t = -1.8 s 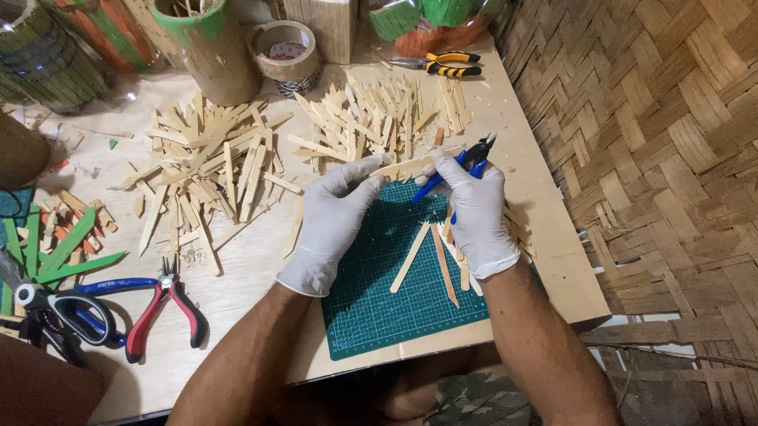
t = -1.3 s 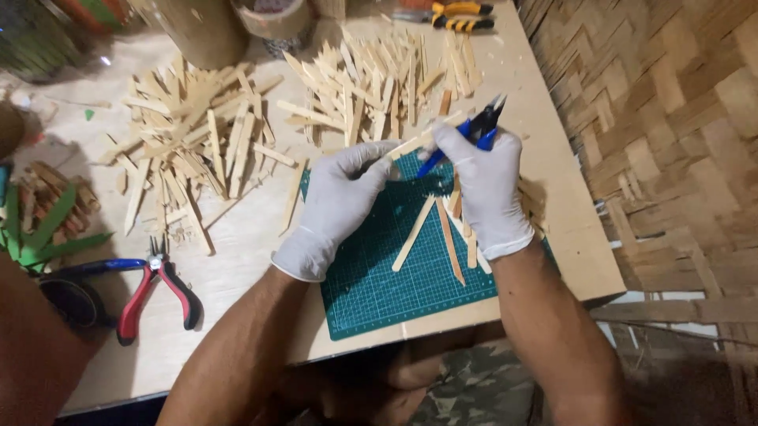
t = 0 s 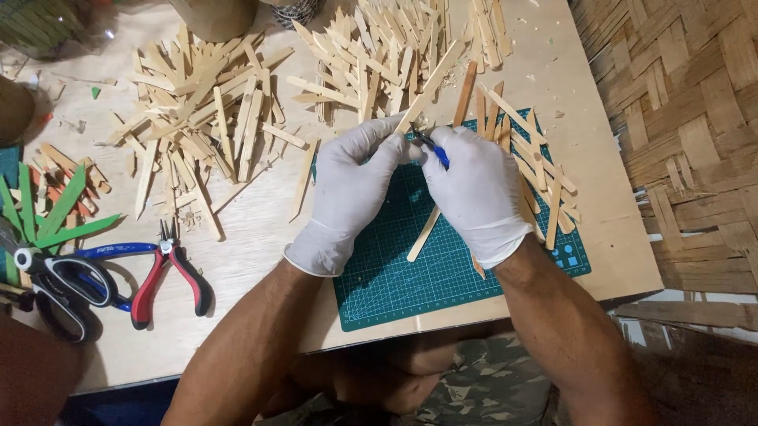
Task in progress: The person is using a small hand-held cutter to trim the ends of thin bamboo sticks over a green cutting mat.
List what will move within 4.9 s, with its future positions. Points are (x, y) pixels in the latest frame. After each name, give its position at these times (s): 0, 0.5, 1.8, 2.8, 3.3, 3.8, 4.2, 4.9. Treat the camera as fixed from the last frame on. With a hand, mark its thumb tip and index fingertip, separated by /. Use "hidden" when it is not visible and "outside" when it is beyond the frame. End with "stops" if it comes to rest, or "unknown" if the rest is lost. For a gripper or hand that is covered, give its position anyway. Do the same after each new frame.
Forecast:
blue-handled cutter: (434, 147) (433, 148) (432, 149) (464, 146) (453, 143) (432, 151) stops
pale flat bamboo stick: (425, 91) (427, 92) (426, 94) (446, 122) (415, 124) (408, 112) stops
left hand: (402, 143)/(413, 122) (403, 143)/(411, 123) (402, 144)/(410, 122) (417, 156)/(424, 124) (420, 144)/(417, 130) (406, 137)/(404, 121) stops
right hand: (424, 151)/(429, 150) (426, 152)/(428, 148) (418, 151)/(433, 154) (450, 117)/(447, 110) (398, 144)/(420, 163) (419, 143)/(421, 148) stops

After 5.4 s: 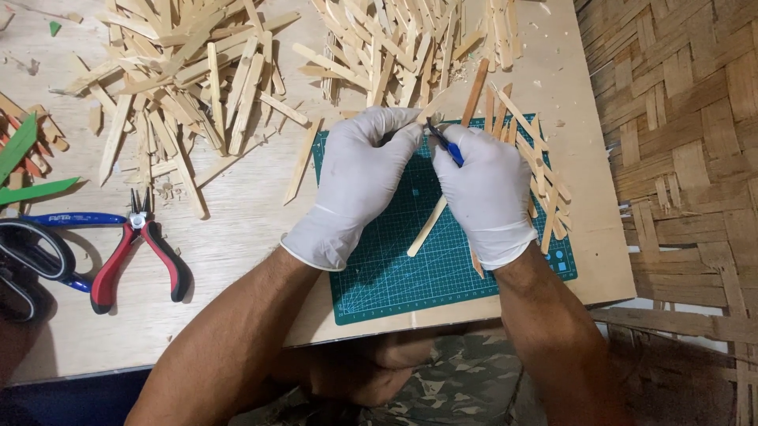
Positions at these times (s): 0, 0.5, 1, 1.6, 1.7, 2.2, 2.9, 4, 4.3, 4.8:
blue-handled cutter: (448, 146) (446, 144) (440, 138) (454, 138) (467, 132) (483, 122) (508, 108) (549, 109) (542, 106) (569, 99)
pale flat bamboo stick: (435, 104) (434, 104) (430, 109) (420, 93) (424, 97) (441, 108) (450, 111) (460, 107) (462, 111) (397, 76)
left hand: (418, 131)/(420, 122) (421, 131)/(422, 122) (421, 132)/(423, 121) (416, 121)/(410, 107) (420, 122)/(413, 107) (441, 135)/(427, 124) (436, 137)/(423, 126) (413, 116)/(415, 102) (424, 129)/(427, 98) (385, 115)/(388, 116)
right hand: (432, 141)/(436, 148) (433, 142)/(438, 145) (434, 135)/(449, 150) (433, 128)/(448, 144) (438, 121)/(448, 145) (433, 125)/(439, 132) (459, 97)/(464, 111) (506, 95)/(515, 96) (493, 101)/(501, 91) (533, 81)/(537, 86)

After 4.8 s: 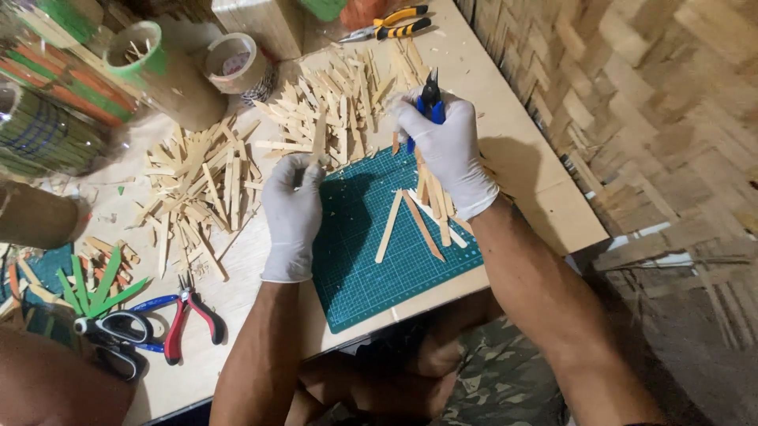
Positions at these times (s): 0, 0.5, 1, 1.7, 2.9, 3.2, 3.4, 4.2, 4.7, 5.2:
blue-handled cutter: (428, 105) (553, 303) (561, 300) (543, 353) (593, 256) (540, 194) (519, 199) (538, 191) (530, 188) (514, 188)
pale flat bamboo stick: (319, 136) (268, 262) (286, 293) (247, 293) (261, 286) (263, 287) (262, 288) (261, 286) (260, 280) (258, 290)
left hand: (322, 164)/(323, 165) (276, 278)/(281, 276) (285, 311)/(276, 305) (270, 309)/(273, 305) (269, 312)/(275, 308) (271, 314)/(275, 311) (271, 314)/(274, 312) (270, 313)/(273, 311) (269, 305)/(270, 304) (266, 306)/(270, 306)
right hand: (395, 104)/(400, 106) (531, 305)/(533, 289) (550, 301)/(560, 285) (525, 340)/(503, 344) (546, 260)/(555, 240) (541, 200)/(545, 193) (522, 202)/(528, 194) (533, 192)/(531, 179) (500, 209)/(519, 192) (502, 207)/(515, 192)

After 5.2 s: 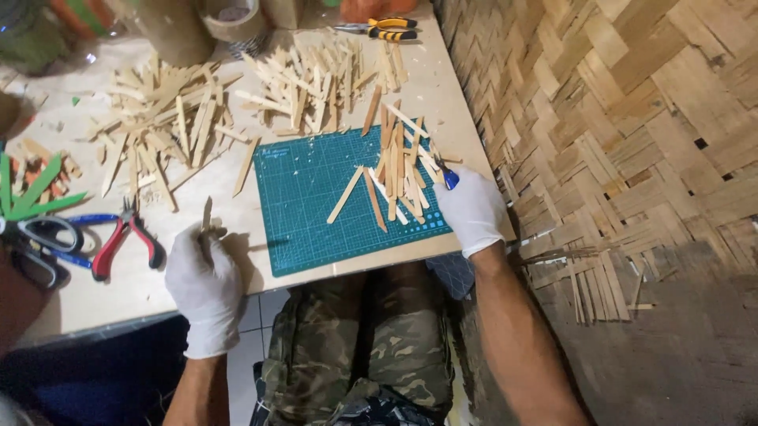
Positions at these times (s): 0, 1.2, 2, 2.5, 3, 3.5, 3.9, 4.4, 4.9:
blue-handled cutter: (447, 175) (444, 170) (348, 112) (325, 104) (323, 109) (324, 115) (325, 114) (321, 129) (318, 123)
pale flat bamboo stick: (206, 215) (312, 100) (316, 90) (291, 82) (289, 84) (287, 91) (289, 94) (280, 104) (286, 96)
left hand: (211, 232)/(215, 232) (321, 119)/(328, 126) (304, 108)/(301, 101) (285, 98)/(280, 87) (293, 104)/(295, 95) (298, 108)/(302, 106) (298, 105)/(299, 88) (292, 101)/(292, 96) (290, 96)/(288, 86)
right hand: (434, 188)/(447, 180) (435, 177)/(446, 181) (324, 111)/(331, 118) (300, 108)/(303, 100) (298, 114)/(303, 105) (301, 120)/(306, 114) (306, 125)/(307, 128) (299, 140)/(303, 130) (299, 138)/(302, 133)

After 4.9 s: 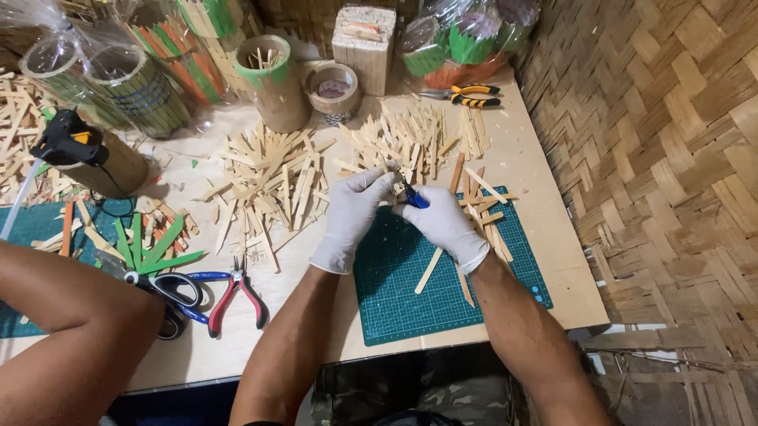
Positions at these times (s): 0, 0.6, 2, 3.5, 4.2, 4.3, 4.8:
blue-handled cutter: (413, 196) (419, 191) (429, 188) (445, 171) stops
pale flat bamboo stick: (388, 174) (380, 185) (385, 169) (386, 173) (412, 188) (414, 188) (414, 180)
left hand: (397, 179)/(394, 168) (383, 171)/(380, 174) (361, 168)/(363, 148) (372, 174)/(364, 161) (403, 202)/(406, 181) (403, 200)/(406, 181) (401, 196)/(401, 180)
right hand: (394, 210)/(396, 204) (393, 204)/(396, 201) (406, 184)/(414, 172) (414, 170)/(422, 173) (424, 182)/(428, 182) (427, 179)/(428, 178) (423, 184)/(425, 170)

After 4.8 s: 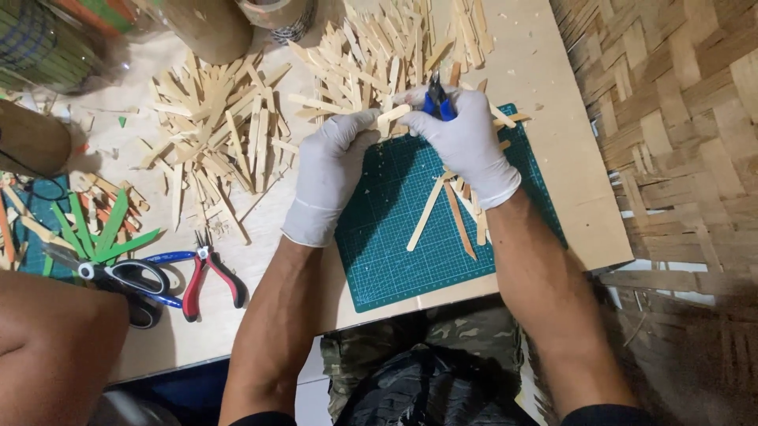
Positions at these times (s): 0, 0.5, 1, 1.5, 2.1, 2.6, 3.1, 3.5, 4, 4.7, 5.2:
blue-handled cutter: (438, 103) (439, 105) (429, 117) (431, 115) (397, 132) (397, 140) (398, 140) (394, 141) (392, 134) (390, 134) (404, 146)
pale flat bamboo stick: (393, 115) (397, 132) (389, 137) (393, 136) (355, 108) (367, 110) (369, 109) (368, 109) (373, 106) (370, 105) (371, 129)
left hand: (379, 138)/(376, 116) (394, 148)/(388, 124) (390, 150)/(390, 138) (380, 154)/(391, 154) (350, 124)/(362, 120) (362, 127)/(372, 131) (363, 128)/(375, 132) (363, 127)/(375, 125) (364, 127)/(367, 106) (366, 126)/(367, 104) (361, 147)/(369, 151)
right hand: (405, 119)/(407, 98) (402, 116)/(407, 108) (404, 131)/(401, 127) (398, 129)/(402, 124) (376, 133)/(385, 128) (378, 138)/(385, 140) (378, 140)/(389, 144) (375, 148)/(390, 153) (388, 138)/(402, 150) (384, 136)/(399, 145) (394, 151)/(398, 136)

